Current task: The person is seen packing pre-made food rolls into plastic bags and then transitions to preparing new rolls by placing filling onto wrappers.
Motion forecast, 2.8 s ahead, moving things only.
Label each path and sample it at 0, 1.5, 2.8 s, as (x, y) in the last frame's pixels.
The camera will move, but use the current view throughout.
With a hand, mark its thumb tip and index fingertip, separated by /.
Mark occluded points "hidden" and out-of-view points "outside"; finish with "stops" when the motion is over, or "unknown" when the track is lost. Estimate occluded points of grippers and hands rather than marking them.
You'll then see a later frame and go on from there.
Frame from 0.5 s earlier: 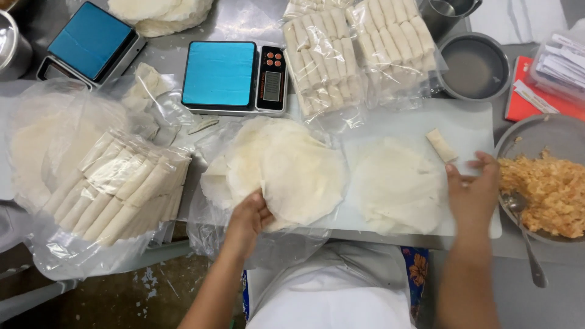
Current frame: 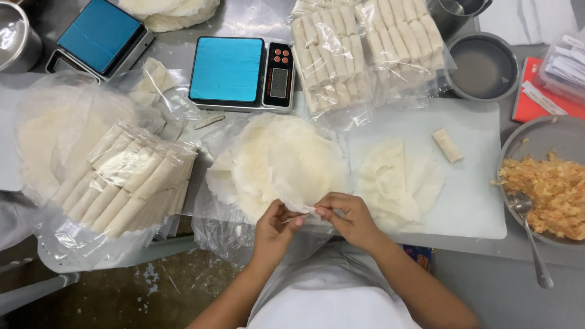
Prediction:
thin round spring roll wrapper: (305, 174) (316, 187) (346, 199)
left hand: (300, 219)/(293, 202) (290, 210)/(297, 188) (267, 186)/(278, 192)
right hand: (316, 210)/(312, 214) (327, 191)/(329, 191) (403, 179)/(407, 179)

